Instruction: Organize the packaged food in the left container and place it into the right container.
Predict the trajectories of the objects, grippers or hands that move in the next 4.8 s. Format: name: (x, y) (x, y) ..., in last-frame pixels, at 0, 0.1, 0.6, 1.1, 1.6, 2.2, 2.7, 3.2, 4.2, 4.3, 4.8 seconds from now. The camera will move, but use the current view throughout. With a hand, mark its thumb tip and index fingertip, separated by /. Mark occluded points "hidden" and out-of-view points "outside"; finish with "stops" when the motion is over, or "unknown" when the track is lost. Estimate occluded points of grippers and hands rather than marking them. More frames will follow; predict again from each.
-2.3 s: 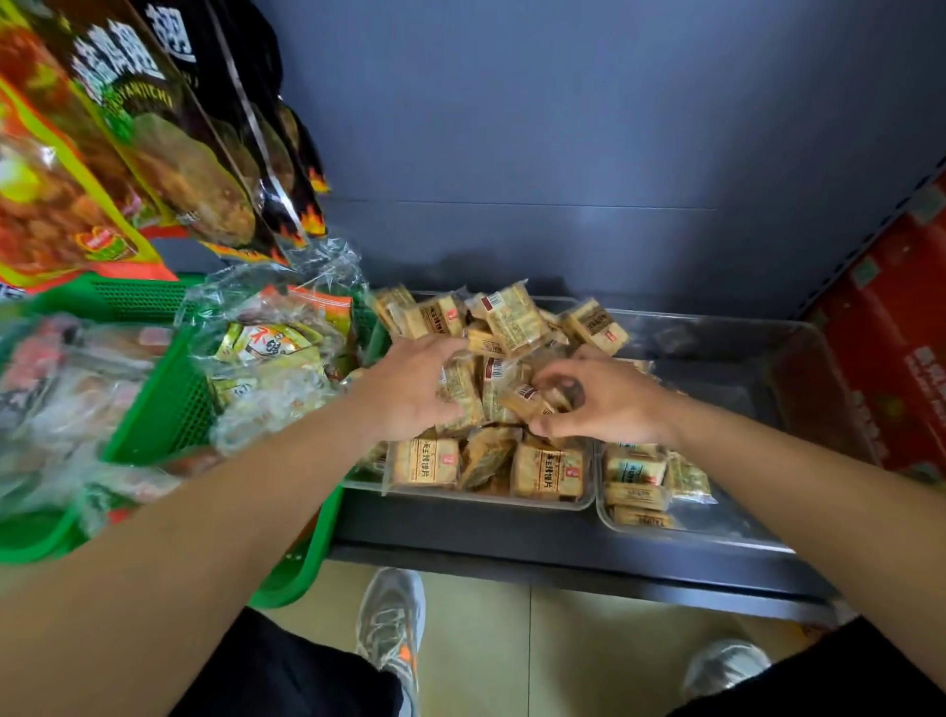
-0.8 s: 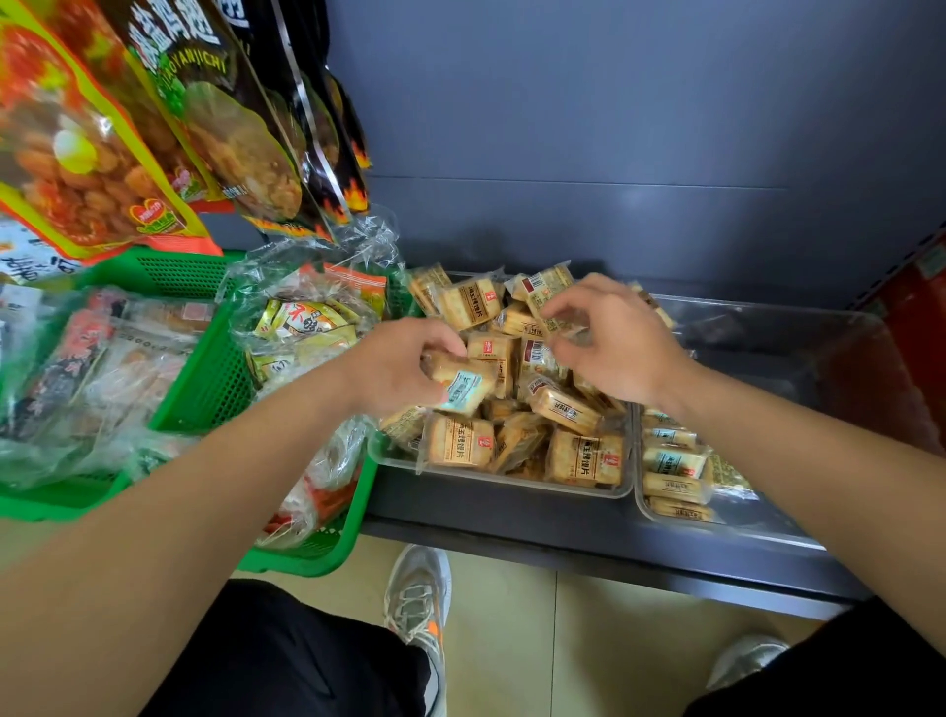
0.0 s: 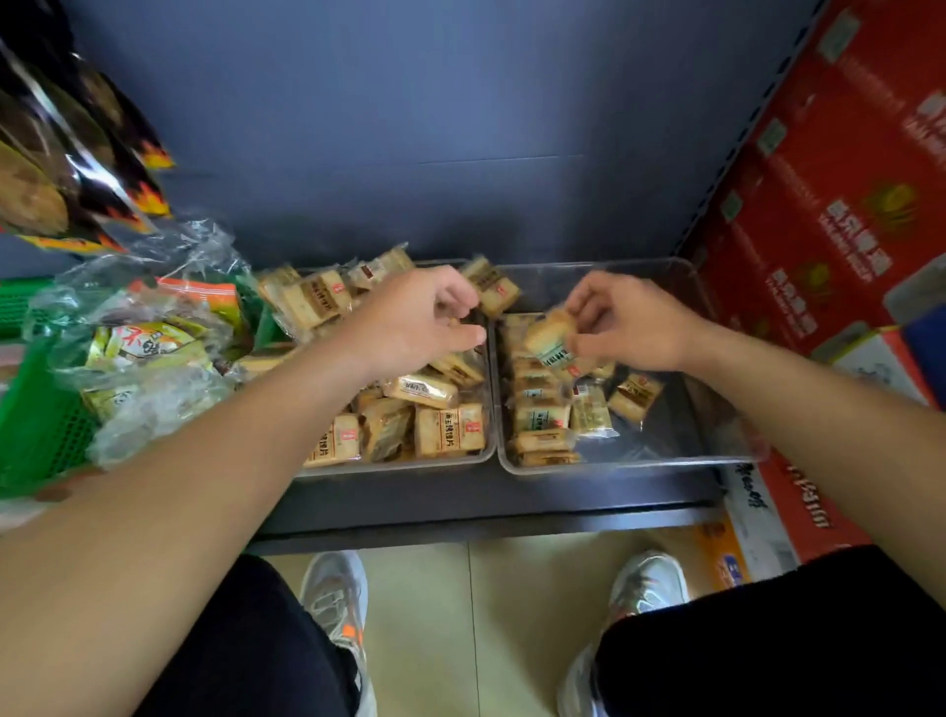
blue-label cracker packet: (550, 340) (567, 382) (550, 398) (543, 402) (542, 405) (552, 400) (566, 392) (567, 393) (556, 387) stops
left hand: (490, 332)/(482, 304) (501, 342)/(497, 321) (488, 351)/(489, 336) (488, 349)/(489, 336) (486, 348)/(489, 337) (507, 357)/(506, 344) (528, 396)/(524, 388) (527, 402)/(530, 406) (524, 390)/(529, 370) (513, 412)/(518, 375) (510, 445)/(518, 379)
right hand: (564, 349)/(567, 321) (573, 388)/(570, 362) (544, 425)/(541, 402) (541, 428)/(545, 404) (532, 430)/(542, 403) (540, 406)/(545, 395) (534, 413)/(545, 385) (533, 422)/(554, 397) (561, 437)/(578, 441) (559, 448)/(575, 449) (554, 466)/(561, 437)

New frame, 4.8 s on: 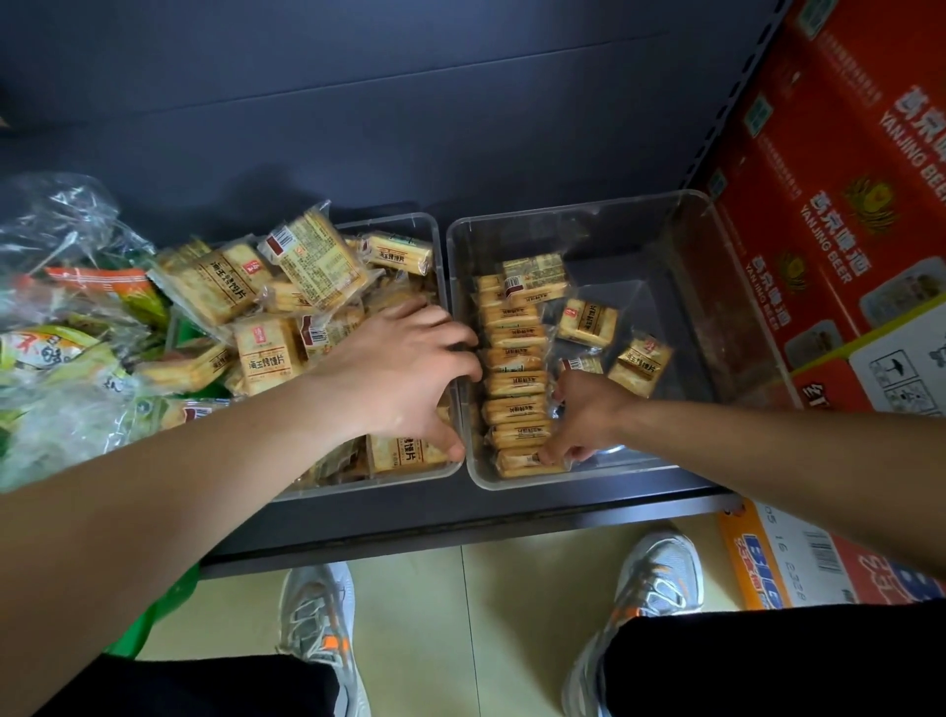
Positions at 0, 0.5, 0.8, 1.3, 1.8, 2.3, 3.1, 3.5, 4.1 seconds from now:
brown-label cracker packet: (534, 276) (534, 276) (534, 276) (522, 276) (518, 307) (510, 364) (536, 384) stops
brown-label cracker packet: (315, 259) (315, 259) (315, 259) (315, 259) (315, 259) (315, 259) (323, 265) (266, 295) (266, 349)
left hand: (477, 457)/(489, 365) (476, 461)/(492, 368) (475, 459)/(492, 372) (491, 428)/(494, 363) (492, 414)/(488, 361) (486, 375)/(485, 343) (334, 279)/(308, 217) (270, 316)/(247, 249) (256, 370)/(242, 347)
right hand: (541, 462)/(550, 424) (512, 400)/(518, 374) (515, 387)/(515, 361) (524, 303)/(529, 262) (538, 288)/(531, 315) (528, 373)/(529, 346) (404, 247)/(405, 243) (397, 270)/(402, 228) (409, 246)/(404, 218)

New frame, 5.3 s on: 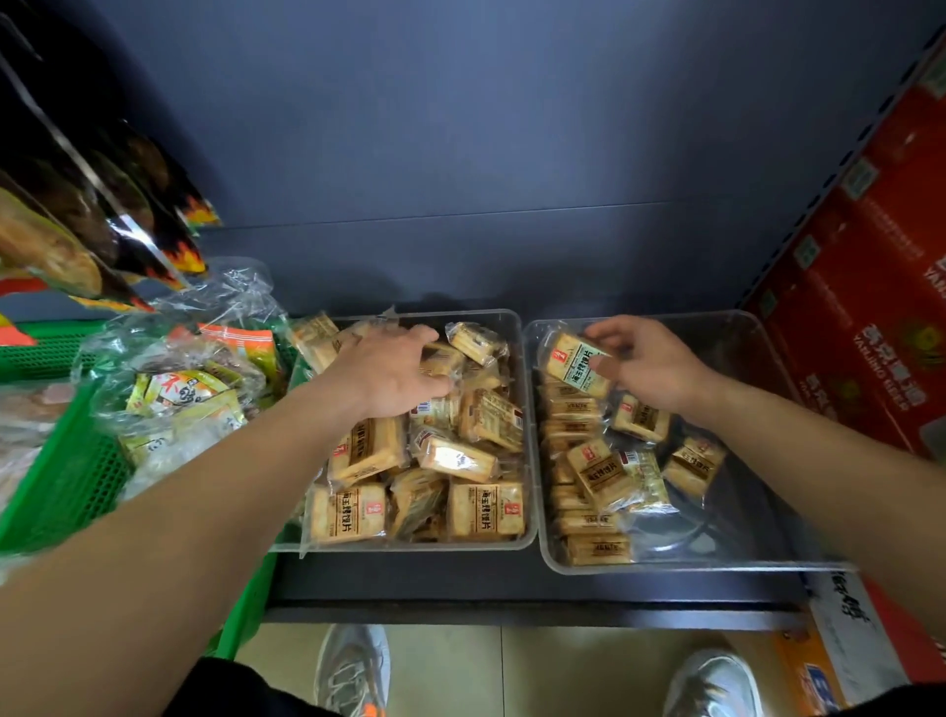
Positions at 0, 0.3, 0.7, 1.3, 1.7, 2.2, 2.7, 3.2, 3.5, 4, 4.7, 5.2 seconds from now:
blue-label cracker packet: (576, 362) (541, 359) (520, 370) (526, 378) (514, 380) (511, 386) (548, 361) (636, 363) (626, 374) (619, 382) (643, 371) (630, 379)
brown-label cracker packet: hidden hidden hidden (428, 390) (417, 371) (408, 350) stops
left hand: (458, 378)/(438, 329) (449, 393)/(436, 352) (448, 433)/(430, 347) (422, 386)/(399, 322) (411, 379)/(415, 329) (405, 439)/(399, 399) (421, 385)/(423, 354) (552, 384)/(544, 330) (549, 401)/(544, 350) (545, 406)/(547, 358) stops
right hand: (590, 358)/(585, 333) (554, 353)/(545, 329) (527, 354)/(510, 339) (513, 381)/(512, 356) (502, 381)/(501, 352) (504, 385)/(496, 357) (562, 369)/(553, 339) (647, 369)/(633, 348) (643, 375)/(621, 351) (643, 384)/(625, 375) (648, 379)/(659, 360) (651, 384)/(642, 365)

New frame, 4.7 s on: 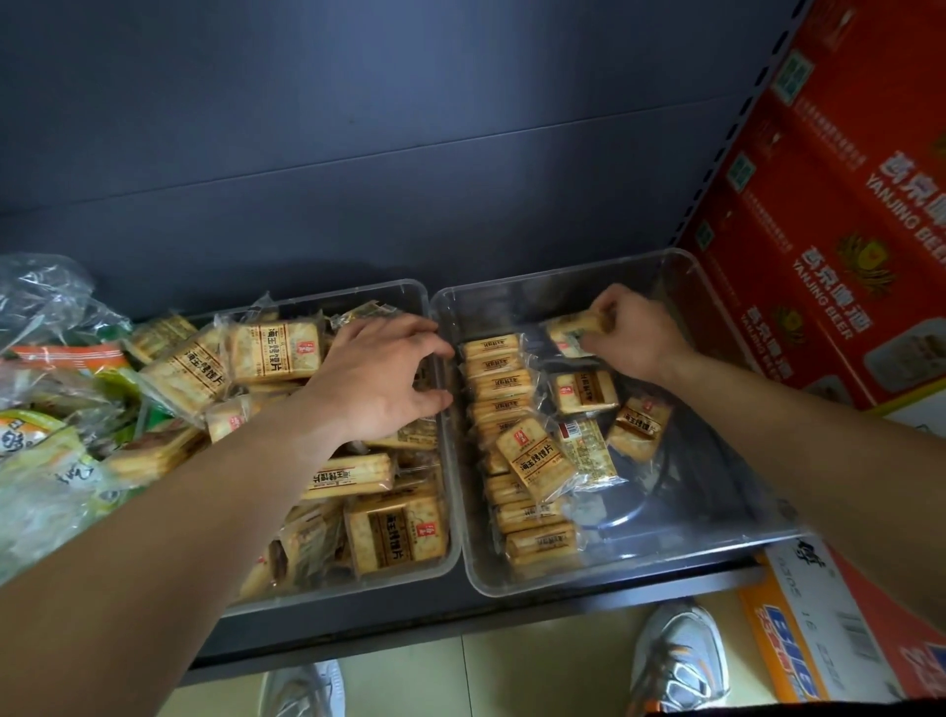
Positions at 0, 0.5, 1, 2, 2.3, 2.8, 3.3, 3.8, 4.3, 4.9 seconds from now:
blue-label cracker packet: (573, 333) (561, 343) stops
brown-label cracker packet: (276, 350) (276, 350) (276, 350) (209, 372) (223, 377) (265, 399) hidden hidden hidden hidden
blue-label cracker packet: hidden hidden hidden hidden hidden (194, 373) (179, 391) (219, 407) (246, 285) (233, 332)
blue-label cracker packet: (161, 339) (161, 339) (161, 339) (161, 339) (161, 339) (161, 339) (161, 339) (161, 339) (173, 348) (209, 348)
left hand: (459, 391)/(460, 338) (457, 392)/(460, 339) (456, 387)/(458, 327) (154, 424)/(150, 356) (137, 408)/(147, 365) (180, 387)/(180, 367) (173, 439)/(156, 384) (191, 443)/(193, 396) (181, 397)/(180, 360) (184, 353)/(152, 325)
right hand: (580, 340)/(590, 316) (586, 344)/(573, 324) (566, 346)/(567, 338) (187, 387)/(161, 311) (195, 393)/(207, 362) (205, 366)/(227, 373) (191, 326)/(187, 354) (242, 406)/(198, 347) (274, 293)/(272, 251) (252, 359)/(225, 302)

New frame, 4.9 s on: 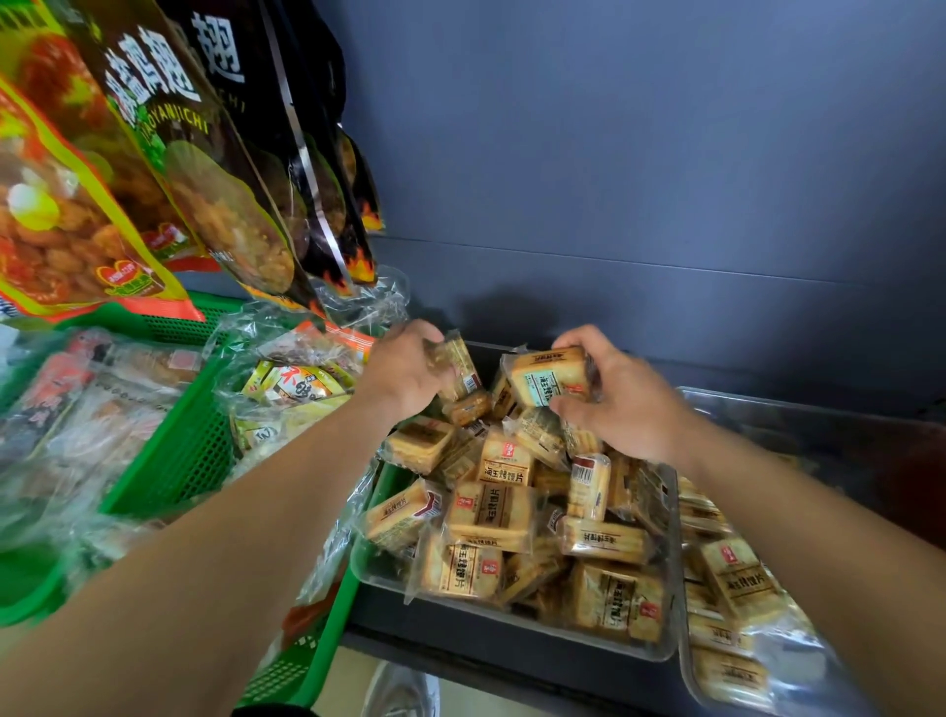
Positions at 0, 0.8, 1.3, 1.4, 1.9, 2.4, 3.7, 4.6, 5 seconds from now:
blue-label cracker packet: (548, 377) (557, 372) (590, 346) (654, 341) (841, 489) (775, 492) (831, 501) stops
blue-label cracker packet: (455, 367) (491, 391) (475, 339) (512, 334) (734, 416) (720, 450) (819, 520) (782, 522) (780, 514)
left hand: (460, 369)/(440, 340) (473, 372)/(453, 343) (479, 367)/(450, 299) (518, 353)/(500, 289) (762, 422)/(778, 382) (750, 453)/(758, 413) (725, 460)/(721, 422) (717, 464)/(712, 432) (717, 465)/(711, 434)
right hand: (547, 401)/(550, 352) (552, 399)/(564, 345) (599, 356)/(612, 328) (667, 352)/(677, 321) (849, 510)/(854, 484) (786, 490)/(788, 478) (857, 535)/(860, 510) (802, 529)/(817, 509) (805, 521)/(816, 483)

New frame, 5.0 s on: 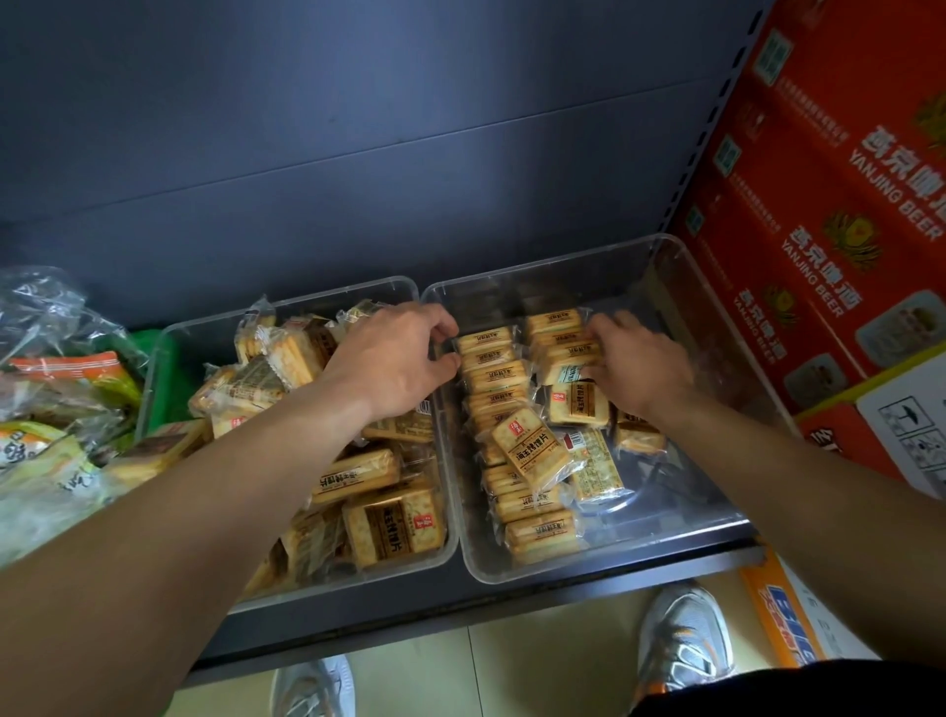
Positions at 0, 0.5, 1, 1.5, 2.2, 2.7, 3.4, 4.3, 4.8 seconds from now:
brown-label cracker packet: hidden hidden hidden hidden hidden (237, 402) (269, 393) (245, 388) (135, 386)
tan cracker packet: hidden hidden hidden hidden hidden (283, 363) (301, 370) (293, 370) (287, 374)
left hand: (463, 353)/(456, 324) (463, 354)/(457, 327) (465, 354)/(459, 330) (465, 354)/(459, 332) (462, 354)/(464, 334) (190, 441)/(179, 394) (250, 397)/(258, 363) (219, 400)/(209, 400) (68, 363)/(45, 374)
right hand: (584, 367)/(585, 329) (565, 368)/(577, 359) (562, 366)/(594, 350) (577, 365)/(606, 351) (570, 360)/(586, 369) (363, 392)/(371, 377) (280, 423)/(282, 330) (275, 428)/(266, 329) (268, 427)/(259, 328)

